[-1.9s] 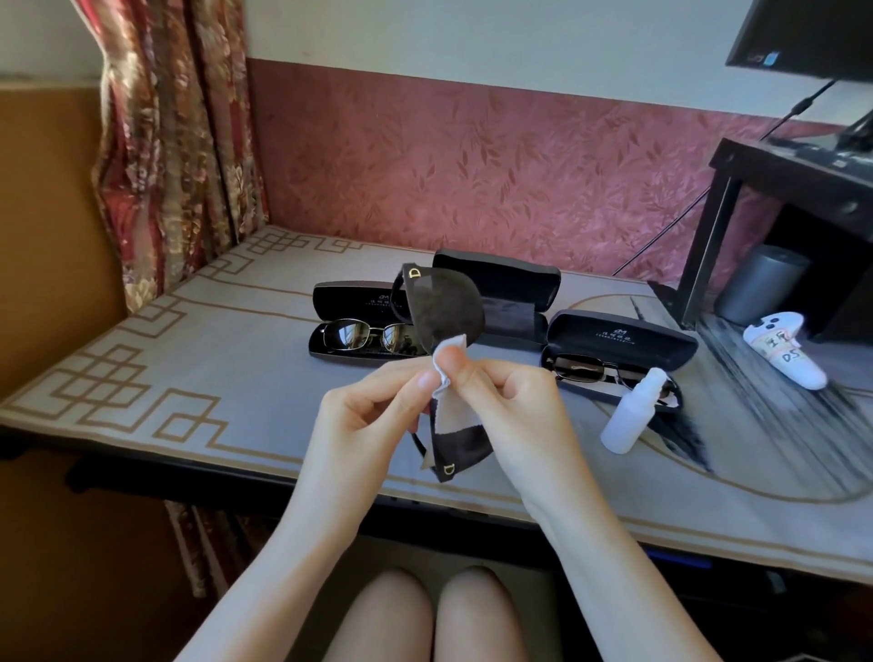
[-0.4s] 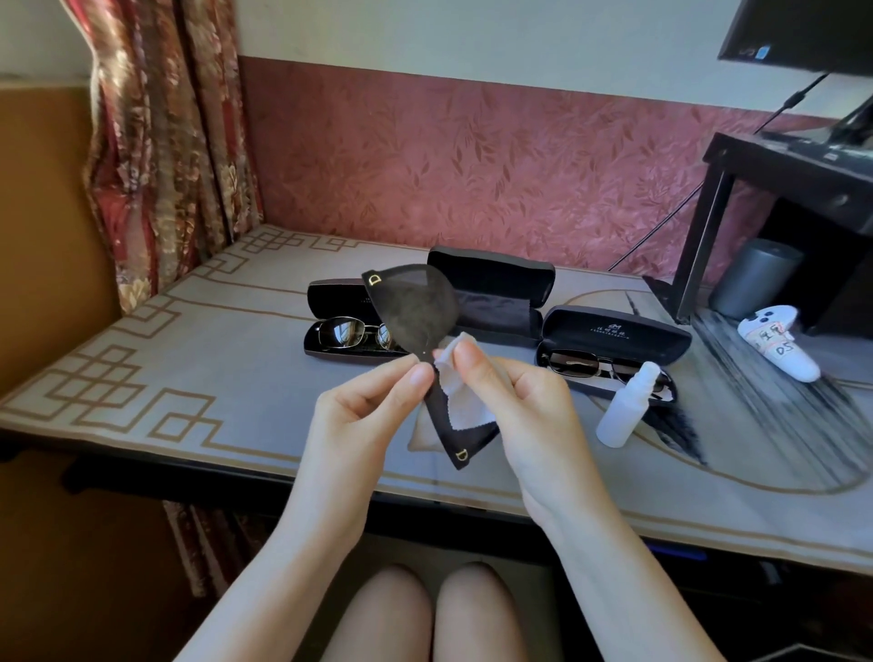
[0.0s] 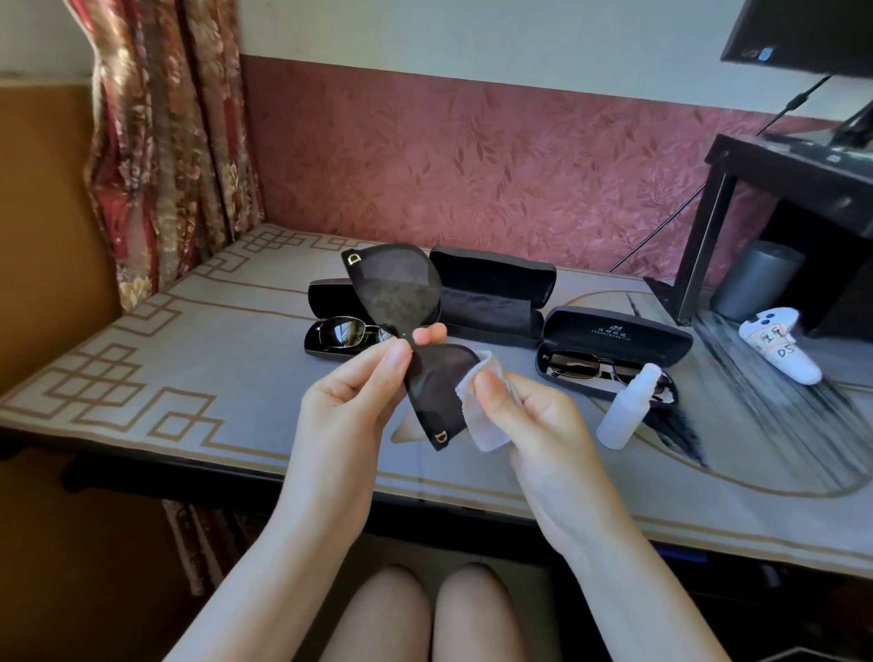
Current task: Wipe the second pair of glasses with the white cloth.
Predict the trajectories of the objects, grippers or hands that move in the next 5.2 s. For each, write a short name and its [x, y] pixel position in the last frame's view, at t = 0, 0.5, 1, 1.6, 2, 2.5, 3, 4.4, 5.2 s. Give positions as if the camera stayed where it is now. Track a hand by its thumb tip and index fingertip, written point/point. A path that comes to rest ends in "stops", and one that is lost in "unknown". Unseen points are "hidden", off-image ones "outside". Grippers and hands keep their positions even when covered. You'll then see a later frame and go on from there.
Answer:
large black sunglasses with gold D logos: [413, 344] [424, 353] [416, 355] [436, 369] [425, 365] [415, 350] [429, 362] [429, 369] [444, 373]
white cleaning cloth: [480, 405] [458, 418] [465, 413] [458, 418] [464, 401] [478, 429] [457, 430] [481, 416] [458, 416]
left hand: [405, 355]/[443, 341] [423, 369]/[457, 354] [401, 366]/[436, 350] [426, 372]/[461, 365] [418, 370]/[454, 361] [406, 359]/[444, 347] [427, 370]/[461, 354] [422, 370]/[460, 366] [436, 381]/[466, 381]
right hand: [473, 370]/[465, 424] [423, 393]/[428, 388] [416, 440]/[426, 408] [431, 407]/[429, 395] [451, 358]/[423, 368] [450, 416]/[435, 411] [421, 408]/[441, 399] [450, 410]/[452, 406] [399, 416]/[439, 405]

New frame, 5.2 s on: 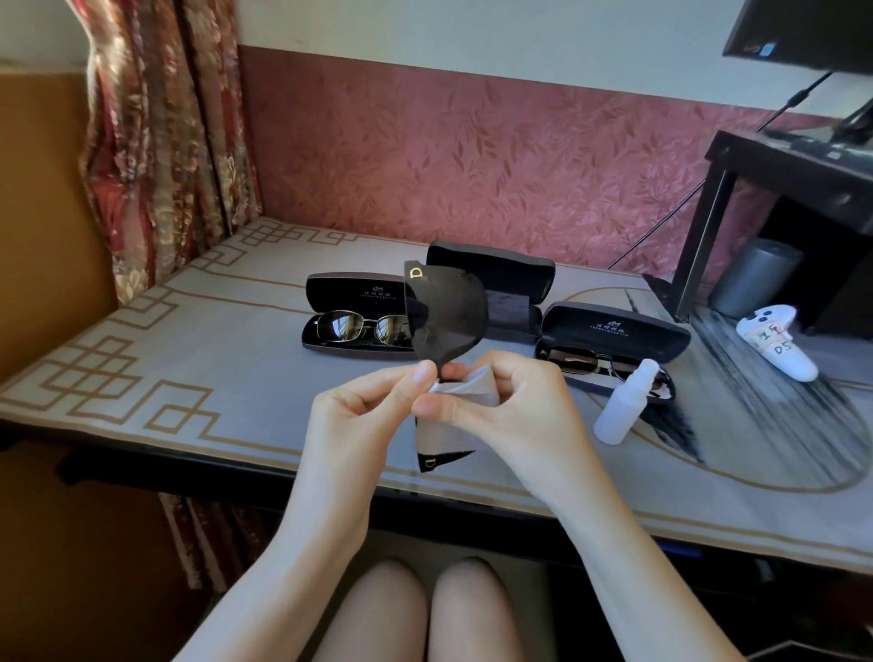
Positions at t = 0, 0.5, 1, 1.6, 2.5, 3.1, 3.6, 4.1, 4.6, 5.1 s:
large black sunglasses with gold D logos: [442, 366] [435, 372] [431, 366] [418, 352] [439, 386] [447, 392] [452, 395] [449, 389] [442, 394] [462, 391]
white cleaning cloth: [456, 410] [456, 394] [474, 404] [472, 434] [486, 355] [468, 374] [474, 367] [474, 366] [467, 368] [476, 353]
left hand: [434, 374]/[464, 374] [422, 373]/[474, 383] [425, 377]/[460, 366] [397, 356]/[436, 346] [425, 387]/[455, 389] [450, 400]/[460, 404] [457, 388]/[459, 365] [436, 383]/[443, 358] [427, 364]/[435, 380] [408, 376]/[410, 381]
right hand: [396, 409]/[437, 398] [432, 364]/[424, 378] [459, 368]/[479, 438] [428, 458]/[429, 427] [475, 320]/[469, 377] [428, 368]/[449, 366] [442, 359]/[454, 355] [440, 373]/[444, 365] [427, 391]/[437, 365] [478, 335]/[468, 340]

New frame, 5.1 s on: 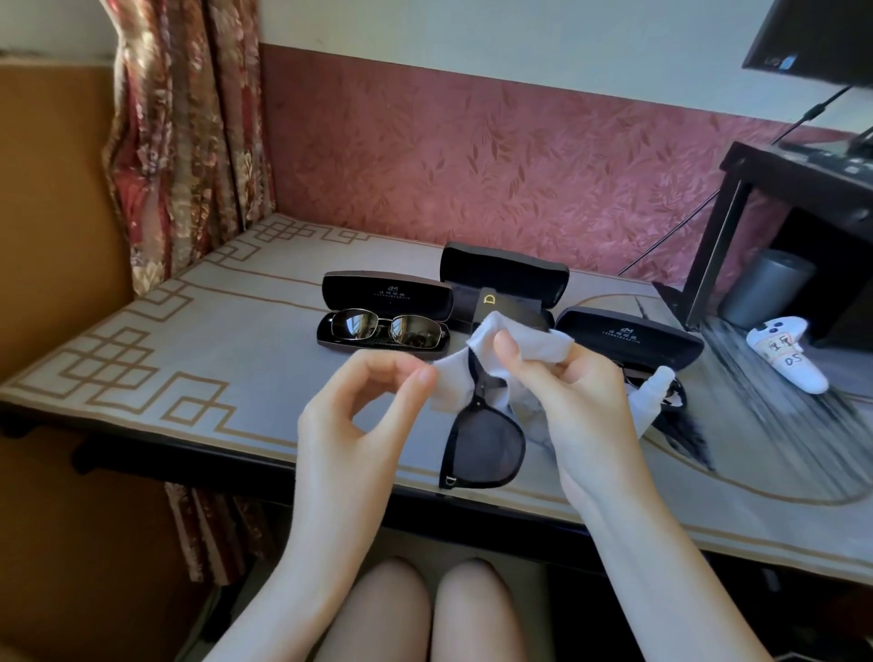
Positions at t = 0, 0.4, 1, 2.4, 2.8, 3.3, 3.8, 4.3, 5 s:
large black sunglasses with gold D logos: [484, 392] [475, 387] [465, 389] [458, 403] [457, 402] [455, 400] [460, 400] [455, 395] [454, 391]
white cleaning cloth: [499, 355] [503, 350] [513, 373] [509, 336] [513, 342] [517, 345] [526, 346] [534, 351] [505, 388]
left hand: [432, 376]/[434, 381] [464, 385]/[477, 389] [454, 387]/[456, 368] [455, 409]/[467, 410] [457, 408]/[466, 411] [452, 408]/[457, 402] [456, 409]/[461, 401] [453, 396]/[464, 391] [453, 397]/[462, 387]
right hand: [501, 337]/[491, 341] [501, 347]/[468, 340] [488, 373]/[477, 365] [477, 302]/[486, 333] [486, 313]/[498, 364] [490, 310]/[492, 350] [498, 313]/[492, 366] [519, 325]/[491, 353] [451, 396]/[479, 385]

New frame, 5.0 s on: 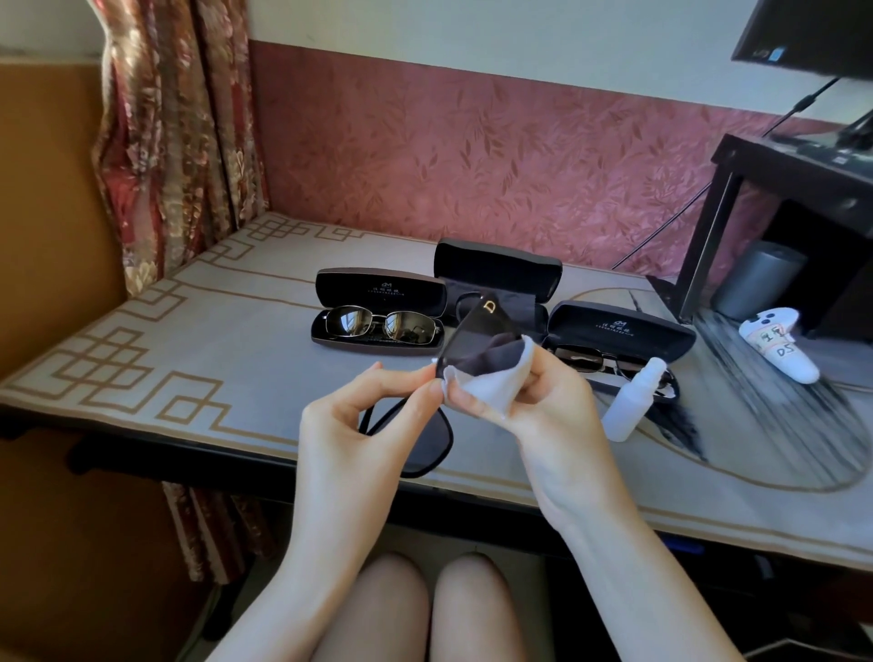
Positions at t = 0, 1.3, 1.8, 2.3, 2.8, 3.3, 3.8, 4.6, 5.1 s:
large black sunglasses with gold D logos: [446, 384] [443, 375] [440, 373] [452, 390] [449, 388] [447, 379] [463, 360] [448, 363] [441, 351]
white cleaning cloth: [496, 381] [519, 365] [508, 370] [488, 354] [522, 337] [524, 372] [531, 368] [591, 332] [506, 582]
left hand: [445, 390]/[454, 380] [432, 376]/[445, 378] [431, 376]/[443, 380] [450, 391]/[456, 395] [451, 382]/[452, 394] [448, 381]/[450, 370] [457, 439]/[431, 333] [413, 430]/[416, 335] [404, 415]/[412, 326]
right hand: [443, 389]/[470, 378] [491, 360]/[469, 355] [480, 370]/[460, 360] [442, 352]/[471, 336] [510, 314]/[501, 390] [483, 362]/[479, 358] [523, 350]/[508, 389] [567, 314]/[562, 298] [533, 276]/[508, 276]

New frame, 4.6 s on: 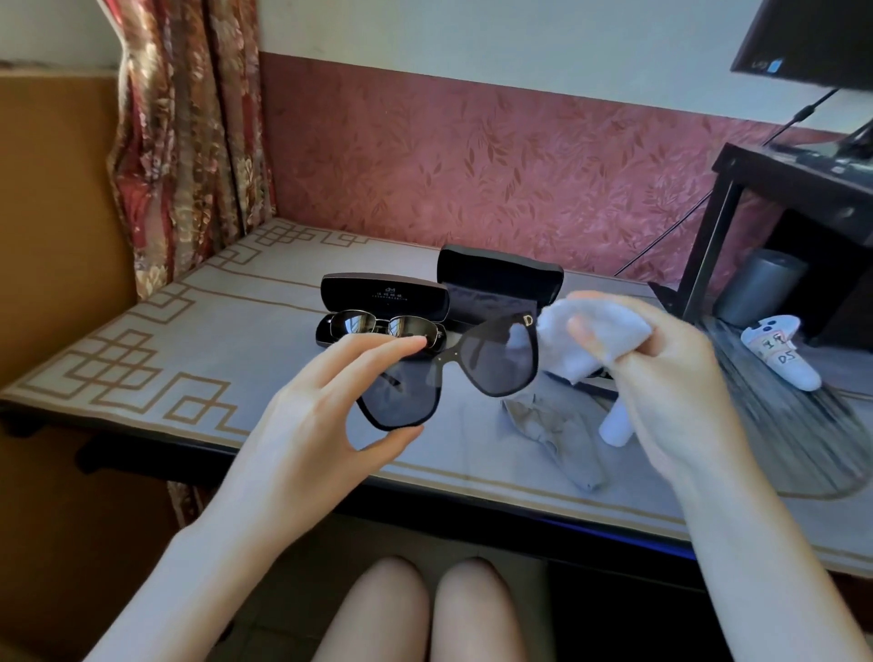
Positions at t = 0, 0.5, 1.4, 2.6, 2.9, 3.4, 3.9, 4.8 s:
large black sunglasses with gold D logos: [449, 366] [442, 355] [444, 373] [452, 491] [445, 486] [443, 472] [448, 465] [457, 400]
white cleaning cloth: [587, 336] [501, 577] [501, 577] [470, 654] outside [482, 575] [485, 613] [485, 435]
left hand: [414, 431]/[418, 339] [405, 416]/[414, 330] [408, 423]/[427, 339] [399, 551]/[423, 451] [395, 545]/[418, 445] [394, 530]/[424, 431] [398, 516]/[434, 424] [422, 442]/[448, 364]
right hand: [565, 319]/[561, 303] [532, 282]/[508, 282] [542, 415]/[530, 413] [475, 620]/[476, 618] [555, 540]/[551, 565] [477, 401]/[472, 435] [442, 492]/[471, 477] [450, 412]/[497, 423]

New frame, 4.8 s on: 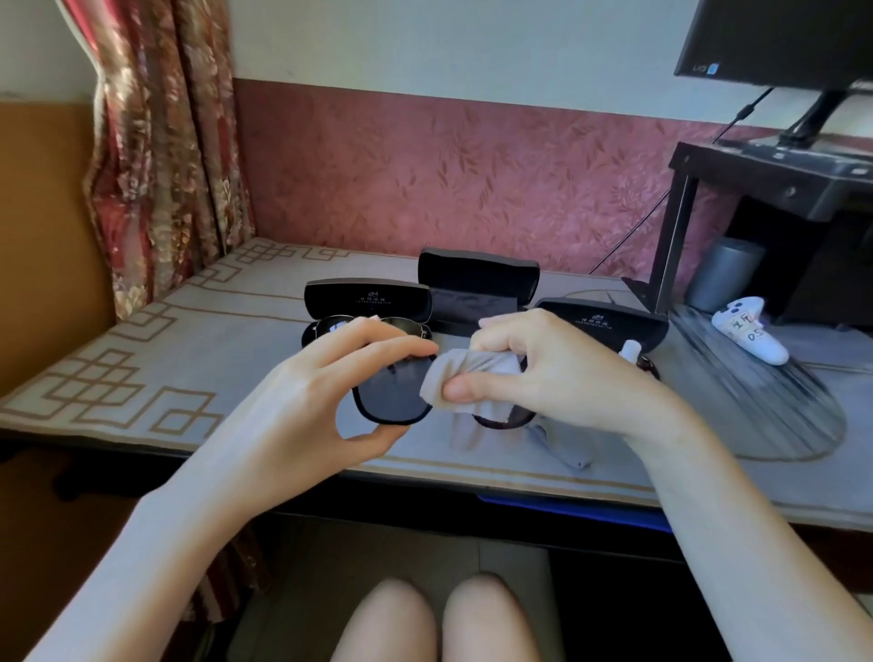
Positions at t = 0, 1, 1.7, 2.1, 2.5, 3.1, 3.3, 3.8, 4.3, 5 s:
large black sunglasses with gold D logos: [445, 378] [454, 370] [449, 359] [463, 377] [462, 374] [451, 357] [448, 356] [448, 361] [456, 369] [456, 362]
white cleaning cloth: [471, 384] [498, 384] [533, 359] [509, 383] [484, 363] [521, 341] [532, 341] [519, 371] [506, 372] [506, 361]
left hand: [413, 421]/[433, 343] [412, 412]/[441, 336] [413, 407]/[437, 322] [423, 420]/[451, 341] [427, 419]/[450, 336] [418, 403]/[441, 321] [413, 407]/[433, 323] [414, 413]/[437, 330] [423, 416]/[445, 336] [425, 413]/[445, 328]
right hand: [438, 389]/[485, 399] [479, 408]/[487, 390] [515, 360]/[499, 363] [485, 415]/[496, 393] [452, 345]/[486, 387] [513, 320]/[486, 341] [528, 330]/[487, 337] [510, 403]/[484, 348] [462, 386]/[480, 373] [475, 351]/[471, 350]

